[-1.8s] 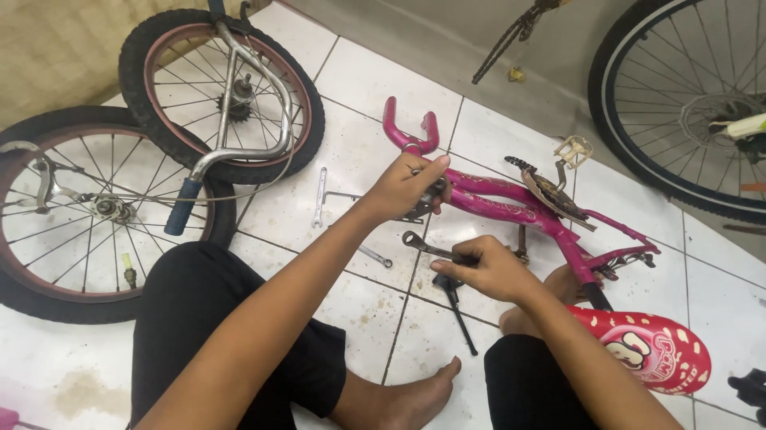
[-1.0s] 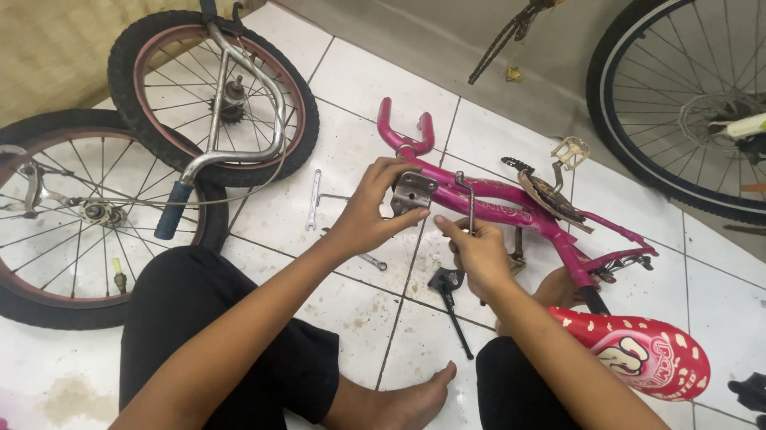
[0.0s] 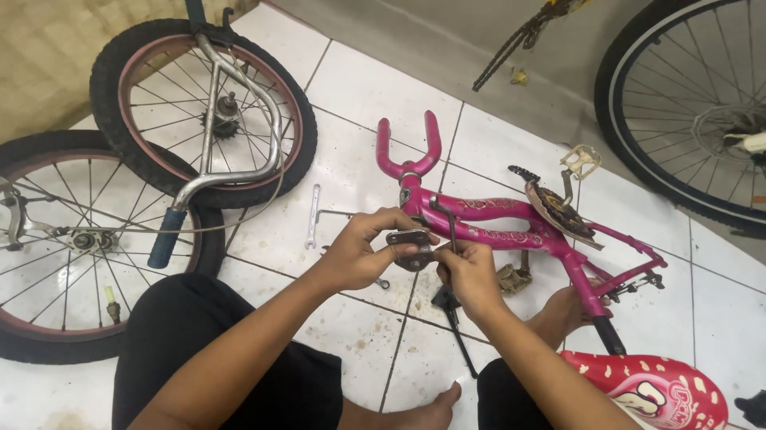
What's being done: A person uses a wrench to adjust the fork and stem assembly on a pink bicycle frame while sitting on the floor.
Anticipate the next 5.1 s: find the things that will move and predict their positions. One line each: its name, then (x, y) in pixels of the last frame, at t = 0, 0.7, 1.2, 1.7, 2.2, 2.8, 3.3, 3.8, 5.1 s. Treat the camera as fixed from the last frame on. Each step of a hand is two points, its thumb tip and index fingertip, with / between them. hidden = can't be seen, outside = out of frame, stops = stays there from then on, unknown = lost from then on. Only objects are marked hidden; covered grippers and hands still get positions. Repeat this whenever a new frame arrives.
dark offset ring wrench: (452, 245) (448, 261) (450, 259) (471, 269) (492, 290) (486, 292) (454, 311) (434, 275) (437, 281)
pink bicycle frame with fork, stem and red saddle: (509, 225) (524, 233) (521, 230) (523, 228) (519, 234) (504, 232) (509, 232) (504, 227) (500, 230)
left hand: (422, 252)/(423, 244) (438, 251)/(442, 266) (442, 240)/(428, 280) (425, 236)/(417, 279) (423, 236)/(420, 270) (417, 234)/(416, 268) (421, 236)/(419, 270) (423, 231)/(414, 280) (446, 302)/(432, 304)
right hand: (436, 254)/(435, 261) (422, 261)/(424, 267) (421, 255)/(421, 266) (452, 275)/(448, 264) (482, 294)/(473, 295) (462, 293)/(456, 301) (442, 296)/(442, 313) (403, 275)/(410, 266) (428, 251)/(402, 268)

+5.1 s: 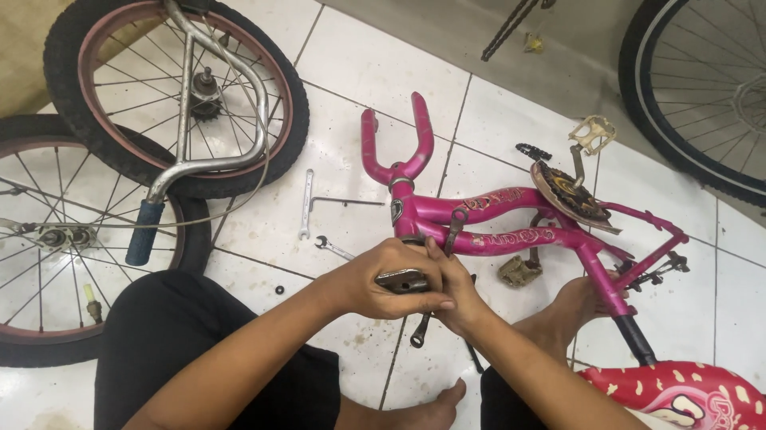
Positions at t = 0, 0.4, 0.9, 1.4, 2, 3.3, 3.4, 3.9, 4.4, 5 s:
dark offset ring wrench: (440, 275) (446, 273) (455, 271) (493, 286) (486, 300) (499, 289) (495, 286) (503, 273) (499, 272) (500, 284)
pink bicycle frame with fork, stem and red saddle: (512, 222) (514, 223) (523, 220) (525, 231) (517, 240) (526, 240) (524, 238) (522, 234) (517, 233) (514, 236)
left hand: (451, 306)/(435, 307) (451, 299)/(433, 304) (445, 280)/(427, 300) (420, 229)/(460, 270) (402, 238)/(450, 238) (418, 269)/(441, 220) (416, 267)/(438, 219) (416, 263)/(432, 216) (417, 259)/(432, 220) (441, 237)/(439, 229)
right hand: (431, 244)/(403, 260) (427, 243)/(429, 262) (453, 227)/(436, 264) (503, 244)/(465, 283) (474, 298)/(468, 312) (472, 288)/(476, 284) (469, 289)/(472, 285) (481, 272)/(523, 241) (495, 266)/(511, 247) (493, 288)/(491, 283)

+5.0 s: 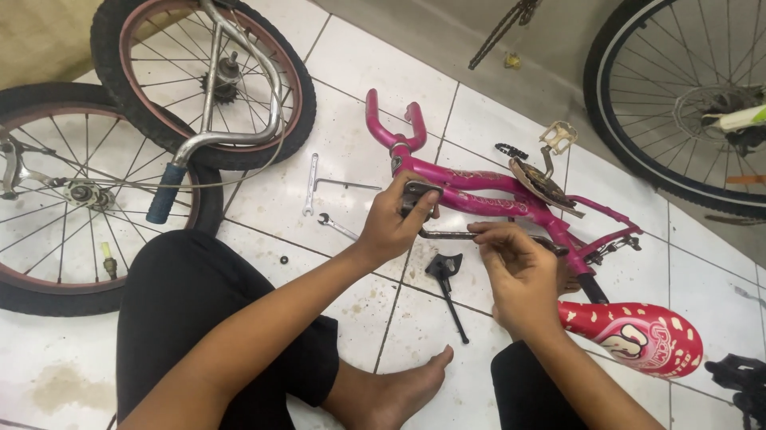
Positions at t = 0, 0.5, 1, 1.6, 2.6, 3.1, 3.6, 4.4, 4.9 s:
dark offset ring wrench: (488, 238) (484, 251) (497, 241) (405, 145) (499, 243) (506, 237) (498, 219) (381, 186) (507, 200)
left hand: (440, 197)/(438, 192) (436, 189)/(434, 193) (435, 194)/(435, 201) (413, 216)/(431, 203) (417, 211)/(430, 185) (411, 218)/(424, 183) (409, 220)/(424, 188) (413, 242)/(417, 189) (414, 224)/(433, 227)
right hand: (482, 242)/(481, 237) (498, 249)/(469, 248) (544, 193)/(530, 247) (389, 132)/(390, 152) (517, 228)/(490, 229) (553, 222)/(521, 229) (519, 212)/(513, 204) (388, 173)/(372, 169) (514, 174)/(496, 173)

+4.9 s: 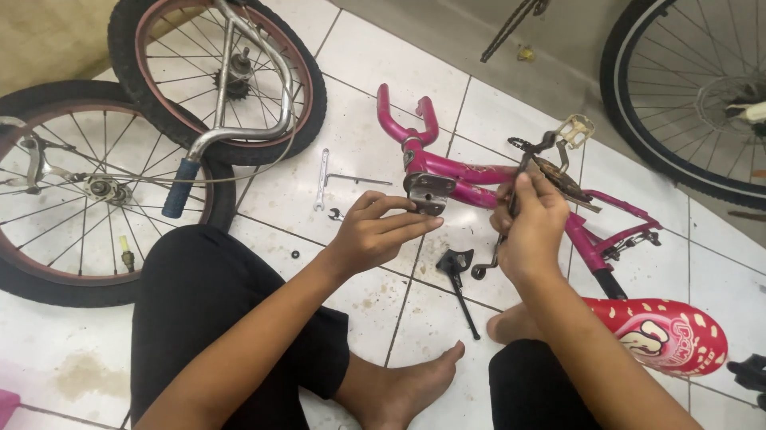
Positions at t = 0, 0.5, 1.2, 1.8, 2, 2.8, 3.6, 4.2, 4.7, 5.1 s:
dark offset ring wrench: (517, 197) (444, 267) (448, 273) (447, 270) (450, 272) (453, 271) (455, 272) (430, 260) (428, 256) (455, 264)
pink bicycle frame with fork, stem and red saddle: (505, 189) (514, 191) (510, 193) (511, 189) (511, 190) (513, 190) (514, 188) (518, 192) (526, 194) (525, 191)
left hand: (421, 222)/(441, 225) (425, 226)/(439, 224) (425, 228)/(443, 224) (417, 222)/(435, 227) (420, 217)/(431, 218) (421, 215)/(432, 217) (430, 222)/(431, 211) (457, 201)/(463, 187) (482, 215)/(464, 215) (461, 195)/(459, 208)
right hand: (524, 171)/(506, 169) (428, 224)/(423, 230) (424, 222)/(423, 223) (418, 221)/(421, 219) (417, 220)/(421, 221) (420, 220)/(421, 220) (420, 223)/(420, 219) (417, 215)/(415, 225) (407, 214)/(413, 229) (418, 237)/(425, 242)

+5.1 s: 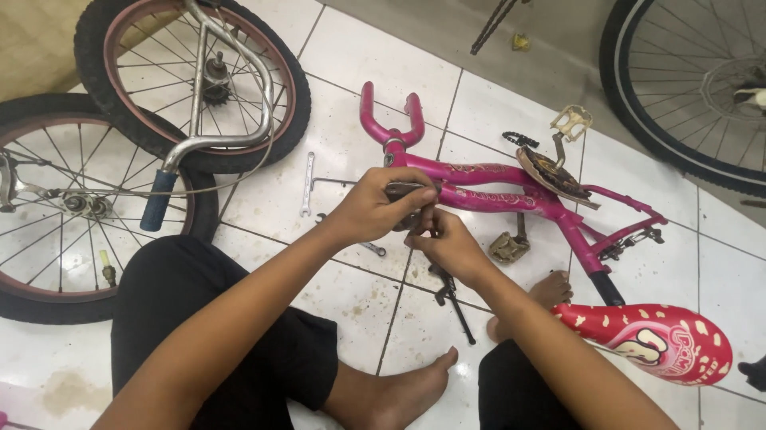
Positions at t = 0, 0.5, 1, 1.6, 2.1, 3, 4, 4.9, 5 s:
dark offset ring wrench: (440, 265) (456, 279) (396, 273) (394, 281) (417, 278) (389, 281) (425, 265) (439, 158) (439, 157)
pink bicycle frame with fork, stem and red saddle: (505, 190) (494, 184) (492, 195) (488, 189) (488, 190) (489, 186) (490, 187) (504, 185) (504, 182)
left hand: (437, 196)/(437, 209) (414, 204)/(420, 178) (418, 196)/(433, 198) (416, 199)/(431, 201) (416, 194)/(429, 198) (415, 196)/(427, 200) (400, 196)/(415, 170) (396, 174)/(390, 216) (400, 176)/(387, 214)
right hand: (402, 238)/(410, 244) (444, 270)/(437, 262) (432, 253)/(415, 258) (433, 258)/(420, 265) (416, 253)/(410, 268) (389, 254)/(391, 271) (416, 249)/(419, 264) (432, 161)/(437, 159) (433, 163)/(436, 159)

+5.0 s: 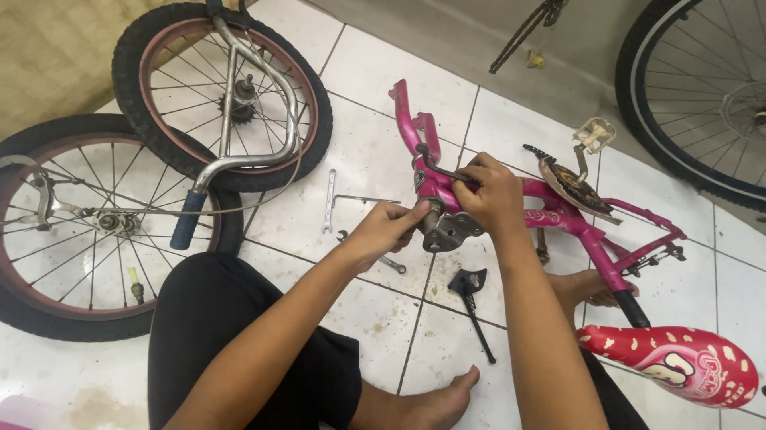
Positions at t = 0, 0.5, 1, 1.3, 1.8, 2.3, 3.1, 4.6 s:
dark offset ring wrench: (461, 178) (506, 167) (466, 246) (468, 233) (463, 232) (467, 230) (446, 217) (449, 223)
left hand: (427, 199)/(414, 237) (423, 204)/(407, 237) (406, 190)/(405, 236) (404, 192)/(395, 240) (403, 190)/(395, 240) (391, 200)/(404, 233) (406, 209)/(425, 241) (377, 199)/(390, 226)
right hand: (455, 184)/(457, 179) (488, 167)/(492, 187) (439, 227)/(443, 259) (428, 229)/(447, 253) (427, 226)/(447, 250) (439, 223)/(449, 245) (404, 234)/(436, 234) (436, 223)/(444, 249)

